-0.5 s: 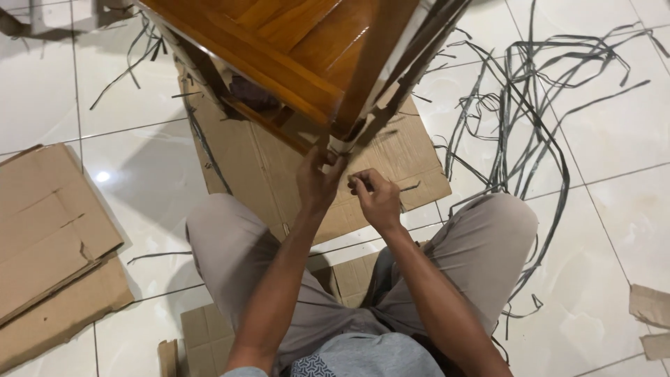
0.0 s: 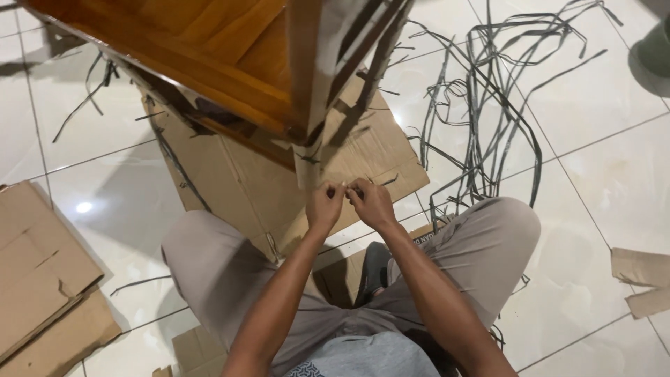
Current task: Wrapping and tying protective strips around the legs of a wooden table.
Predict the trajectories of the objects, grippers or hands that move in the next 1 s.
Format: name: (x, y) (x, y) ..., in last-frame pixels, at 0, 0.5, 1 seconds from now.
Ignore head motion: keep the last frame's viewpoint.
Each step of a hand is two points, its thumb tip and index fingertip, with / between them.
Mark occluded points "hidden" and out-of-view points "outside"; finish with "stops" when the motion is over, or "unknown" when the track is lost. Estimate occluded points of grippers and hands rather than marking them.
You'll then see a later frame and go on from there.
short black plastic tying strip: (348, 192) (375, 208) (376, 215)
left hand: (344, 186)/(340, 196) (360, 212)/(356, 205) (352, 217)/(351, 212)
right hand: (351, 193)/(350, 192) (383, 194)/(385, 189) (417, 178)/(419, 164)

